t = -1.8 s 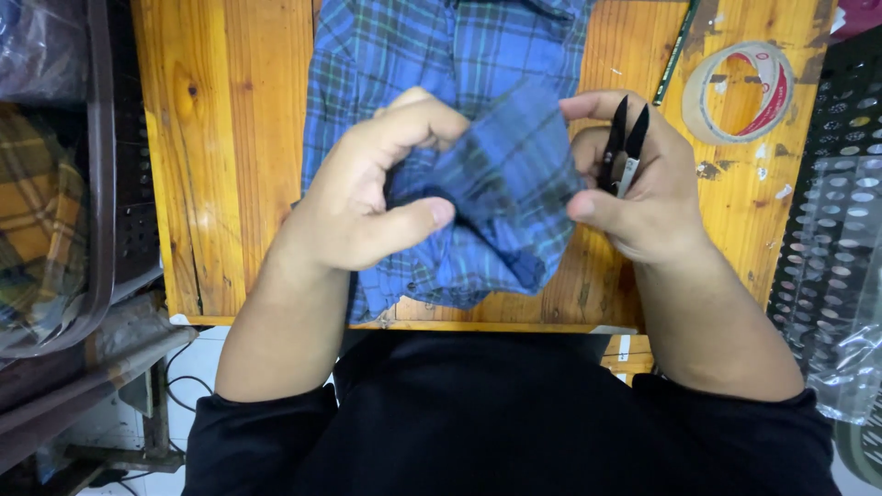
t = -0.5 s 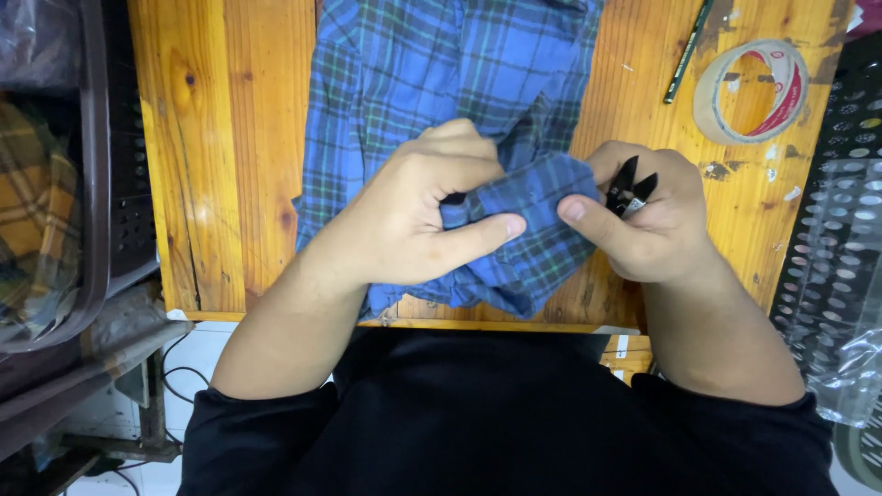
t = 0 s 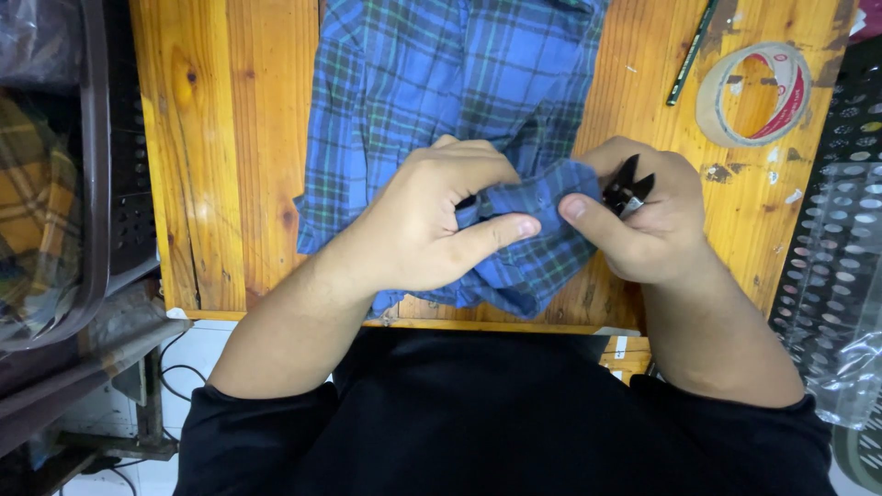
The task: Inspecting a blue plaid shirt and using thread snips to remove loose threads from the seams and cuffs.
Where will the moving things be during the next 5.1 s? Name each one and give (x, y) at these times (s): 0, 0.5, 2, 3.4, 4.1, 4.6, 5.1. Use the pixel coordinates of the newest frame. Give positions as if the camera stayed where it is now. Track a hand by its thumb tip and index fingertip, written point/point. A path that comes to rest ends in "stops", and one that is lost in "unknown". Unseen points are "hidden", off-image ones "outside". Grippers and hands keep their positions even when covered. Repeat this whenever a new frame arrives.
black thread snips: (626, 193) (642, 186) (644, 190) (646, 219) (622, 216) (657, 198) (645, 193)
left hand: (541, 223)/(520, 221) (537, 217)/(521, 226) (540, 211)/(541, 201) (537, 247)/(504, 245) (544, 236)/(508, 219) (535, 199)/(527, 196) (532, 211)/(542, 210)
right hand: (567, 197)/(569, 193) (563, 191)/(575, 188) (564, 204)/(586, 194) (579, 276)/(568, 232) (540, 247)/(544, 203) (615, 223)/(571, 169) (589, 189)/(575, 200)

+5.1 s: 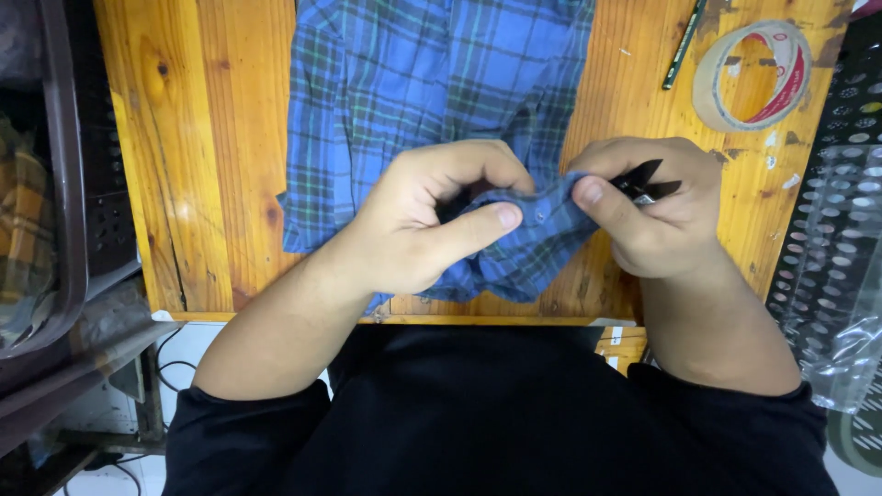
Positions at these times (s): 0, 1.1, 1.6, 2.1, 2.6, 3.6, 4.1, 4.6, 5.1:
blue plaid shirt: (436, 121) (449, 113) stops
black thread snips: (639, 186) (603, 164) (640, 181) (595, 207) (588, 209) (588, 205) stops
left hand: (521, 210)/(532, 208) (537, 224)/(533, 218) (529, 197)/(526, 182) (528, 193)/(528, 176) (528, 196)/(532, 179) (531, 197)/(531, 184) stops
right hand: (581, 183)/(567, 194) (546, 165)/(547, 174) (632, 185)/(632, 160) (577, 209)/(570, 204) (564, 211)/(567, 207) (567, 211)/(569, 203) (565, 212)/(566, 209) (564, 209)/(565, 211) (572, 204)/(565, 213)

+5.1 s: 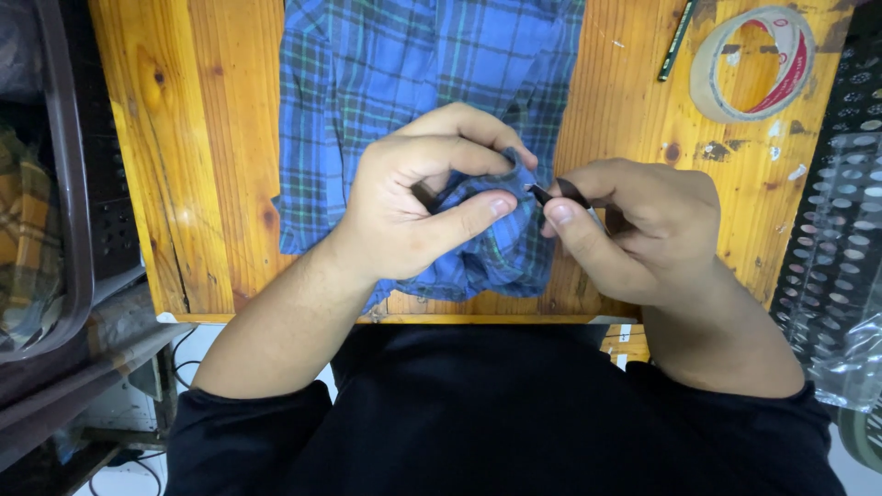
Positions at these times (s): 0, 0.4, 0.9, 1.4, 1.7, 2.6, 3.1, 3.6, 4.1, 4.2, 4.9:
black thread snips: (569, 197) (598, 186) (588, 184) (581, 196) (582, 199) (576, 201) (574, 199) (571, 200) (582, 198) (586, 197) (573, 201)
left hand: (516, 198)/(515, 182) (519, 202)/(517, 184) (508, 178)/(502, 156) (511, 184)/(515, 150) (510, 190)/(513, 173) (514, 191)/(512, 168) (515, 191)/(512, 169) (515, 189)/(516, 167) (515, 191)/(517, 165) (515, 190)/(517, 166) (518, 191)/(517, 174)
right hand: (556, 202)/(551, 211) (592, 178)/(579, 182) (539, 207)/(571, 142) (532, 207)/(562, 160) (533, 209)/(560, 167) (530, 209)/(553, 175) (531, 205)/(550, 175) (530, 207)/(551, 177) (537, 203)/(558, 174) (540, 200)/(562, 173) (532, 206)/(553, 177)

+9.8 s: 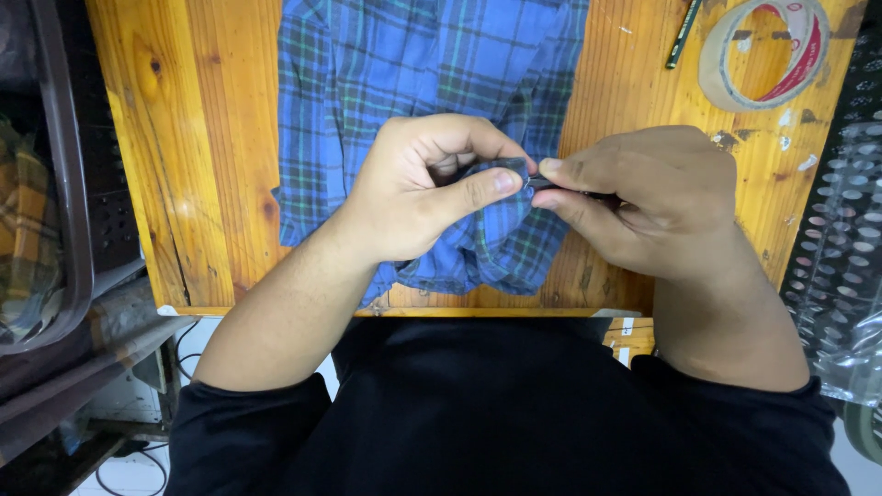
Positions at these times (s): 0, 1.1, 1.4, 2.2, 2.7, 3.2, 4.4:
blue plaid shirt: (426, 110) (425, 107) (420, 110) (421, 112) (422, 115) (421, 111) (443, 124)
black thread snips: (577, 190) (586, 171) (576, 190) (565, 199) (561, 200) (613, 138) (650, 125)
left hand: (518, 179)/(529, 168) (495, 141)/(510, 131) (486, 144)/(502, 139) (501, 163)/(519, 153) (503, 164)/(520, 154) (517, 219)/(494, 200) (525, 198)/(476, 55)
right hand: (533, 200)/(550, 174) (562, 189)/(560, 130) (536, 203)/(546, 158) (529, 210)/(544, 179) (527, 209)/(543, 185) (554, 162)/(562, 112) (581, 134)/(618, 70)

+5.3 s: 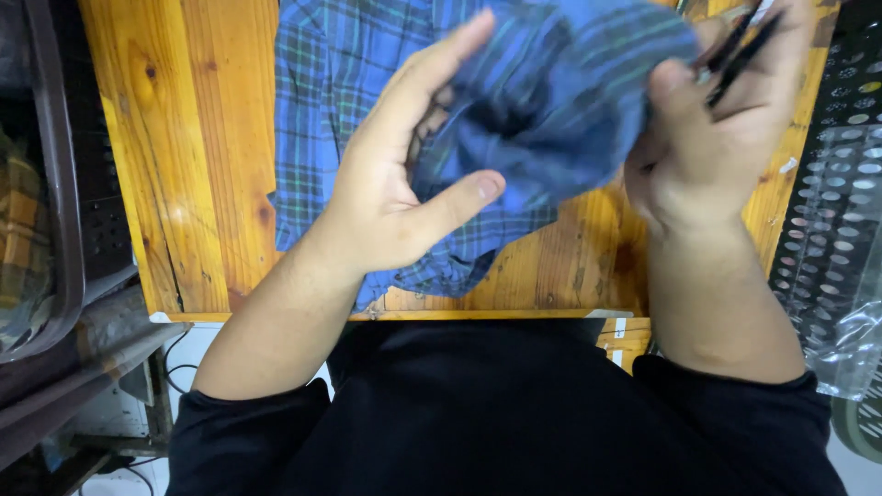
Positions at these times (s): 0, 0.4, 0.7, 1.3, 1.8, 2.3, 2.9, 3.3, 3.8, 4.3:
blue plaid shirt: (455, 117) (443, 127) (428, 132) (419, 136) (420, 159) (407, 146) (434, 136) (429, 137) (437, 128) (444, 121)
black thread snips: (737, 48) (778, 53) (708, 87) (627, 127) (567, 156) (553, 195) (579, 177) (600, 162) (632, 140) (655, 143)
left hand: (499, 168)/(477, 32) (467, 139)/(464, 108) (452, 207)/(378, 192) (458, 163)/(434, 186) (361, 348)/(435, 165) (322, 170)/(388, 137) (451, 149)/(436, 146) (446, 157)/(444, 109) (402, 165)/(456, 139) (469, 192)/(489, 152)
right hand: (669, 69)/outside (730, 18)/outside (643, 49)/outside (432, 253)/(405, 237) (526, 148)/(536, 139) (511, 220)/(545, 209) (452, 263)/(470, 179) (492, 218)/(504, 166) (552, 116)/(579, 82) (574, 178)/(582, 113)

